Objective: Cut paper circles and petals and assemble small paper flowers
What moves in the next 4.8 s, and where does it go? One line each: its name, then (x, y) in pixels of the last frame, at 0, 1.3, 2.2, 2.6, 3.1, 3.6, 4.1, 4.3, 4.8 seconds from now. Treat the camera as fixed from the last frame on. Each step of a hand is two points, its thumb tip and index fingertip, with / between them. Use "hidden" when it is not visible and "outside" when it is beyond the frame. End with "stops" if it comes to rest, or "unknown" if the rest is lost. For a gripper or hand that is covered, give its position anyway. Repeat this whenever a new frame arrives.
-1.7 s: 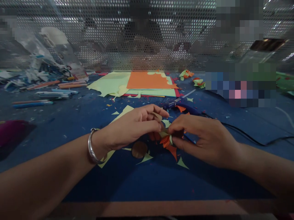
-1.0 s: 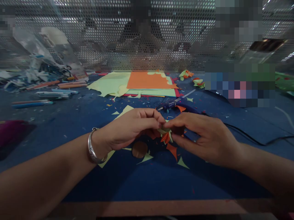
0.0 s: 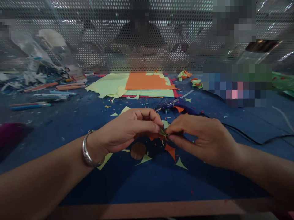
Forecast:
small folded green paper flower: (164, 131) (162, 146) (170, 124) stops
left hand: (161, 129)/(161, 127) (163, 141)/(163, 132) (165, 134)/(163, 136) (162, 135)/(169, 135) (162, 133)/(168, 134) (161, 130)/(166, 132) (161, 128)/(166, 127) (161, 128)/(165, 130) (161, 132)/(167, 135)
right hand: (171, 135)/(166, 138) (169, 147)/(161, 146) (175, 129)/(174, 129) (174, 128)/(174, 128) (174, 128)/(173, 128) stops

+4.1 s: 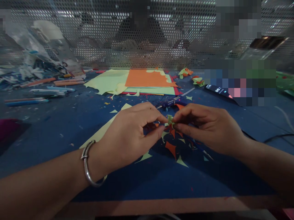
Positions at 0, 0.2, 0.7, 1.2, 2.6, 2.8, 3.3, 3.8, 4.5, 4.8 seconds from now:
small folded green paper flower: (170, 120) (169, 120) (170, 120) (170, 120) (168, 126) (168, 126) (168, 127) (161, 117) (150, 103) (148, 102)
left hand: (162, 126)/(167, 125) (162, 126)/(166, 128) (163, 130)/(168, 133) (161, 129)/(167, 131) (161, 126)/(166, 130) (160, 125)/(164, 128) (160, 128)/(164, 132) (160, 128)/(161, 133) (146, 108)/(148, 106) (144, 104)/(143, 102)
right hand: (174, 127)/(174, 126) (174, 126)/(175, 126) (173, 127)/(173, 125) (173, 126)/(174, 126) (174, 126)/(168, 127) (174, 126)/(166, 124) (175, 126)/(169, 127) (173, 126)/(166, 129) (177, 121)/(173, 124) (176, 119)/(175, 125)

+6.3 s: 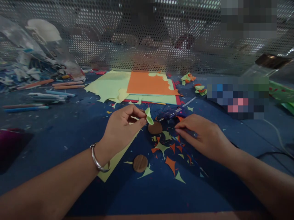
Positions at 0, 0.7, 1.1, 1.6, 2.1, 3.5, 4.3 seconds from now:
small folded green paper flower: (149, 116) (150, 118) (151, 119) (154, 125) (156, 127) (155, 123) (147, 112)
blue hot glue gun: (178, 114) (178, 114) (179, 114) (182, 109) (183, 109) (183, 109) (180, 110)
left hand: (147, 120)/(143, 120) (146, 120)/(144, 120) (145, 122)/(144, 122) (147, 126)/(149, 128) (148, 128)/(151, 131) (147, 125)/(150, 127) (143, 118)/(141, 117)
right hand: (179, 129)/(176, 130) (184, 125)/(184, 121) (180, 121)/(185, 114) (188, 119)/(193, 112) (189, 120)/(194, 115) (190, 118)/(196, 117) (172, 131)/(171, 130)

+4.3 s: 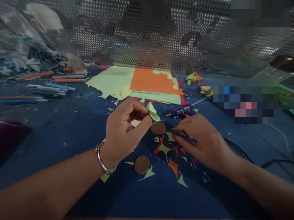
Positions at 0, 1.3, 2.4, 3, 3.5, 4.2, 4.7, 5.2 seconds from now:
small folded green paper flower: (153, 112) (163, 130) (166, 148) (164, 131) (167, 134) (168, 136) (166, 132) (166, 127)
tiny pale green paper strip: hidden (175, 135) (170, 150) (168, 131) (171, 134) (172, 135) (171, 131) (170, 129)
left hand: (148, 118)/(147, 117) (153, 131)/(158, 133) (155, 145)/(162, 149) (154, 132)/(159, 133) (159, 133)/(165, 138) (160, 135)/(164, 139) (158, 131)/(162, 134) (158, 128)/(163, 132)
right hand: (177, 133)/(176, 131) (181, 138)/(179, 137) (174, 151)/(169, 152) (175, 140)/(171, 132) (173, 136)/(174, 135) (176, 136)/(173, 135) (175, 134)/(172, 131) (175, 132)/(174, 131)

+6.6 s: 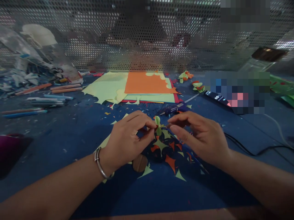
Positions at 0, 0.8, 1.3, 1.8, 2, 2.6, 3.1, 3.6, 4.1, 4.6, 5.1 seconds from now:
small folded green paper flower: (158, 126) (159, 127) (149, 118) (161, 128) (161, 128) (160, 129) (159, 132) (160, 132) (160, 139) (160, 146) (160, 145)
left hand: (152, 128)/(155, 131) (152, 128)/(156, 132) (145, 120)/(145, 121) (156, 132)/(157, 134) (158, 132)/(157, 134) (155, 130)/(156, 125) (155, 129)/(154, 123) (159, 126)/(152, 126) (162, 131)/(154, 131) (164, 139)/(157, 138) (164, 136)/(157, 138)
right hand: (172, 126)/(169, 124) (179, 119)/(180, 119) (183, 120)/(182, 120) (168, 135)/(167, 138) (170, 133)/(168, 137) (170, 134)/(170, 138) (171, 134)/(170, 138) (172, 134)/(171, 140) (168, 140)/(167, 143) (166, 150)/(161, 148) (165, 151)/(163, 155)

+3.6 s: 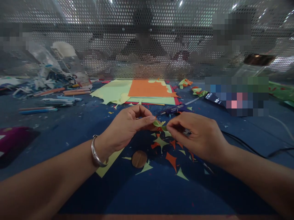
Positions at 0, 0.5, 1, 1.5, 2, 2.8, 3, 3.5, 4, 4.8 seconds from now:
small folded green paper flower: (159, 124) (159, 131) (160, 138) (159, 136) (166, 125) (167, 125) (166, 125) (164, 125) (164, 126) (164, 129)
left hand: (158, 118)/(151, 118) (161, 123)/(154, 123) (163, 130)/(156, 129) (163, 128)/(156, 130) (158, 128)/(160, 130) (159, 132)/(162, 131) (159, 133)/(162, 130) (156, 131)/(161, 130) (157, 130)/(160, 129) (159, 132)/(162, 135)
right hand: (171, 126)/(170, 132) (167, 131)/(166, 134) (165, 141)/(160, 140) (164, 142)/(162, 146) (173, 129)/(170, 131) (171, 128)/(169, 129) (171, 128)/(169, 130) (169, 129)/(167, 132) (169, 129)/(167, 132) (170, 132)/(169, 137)

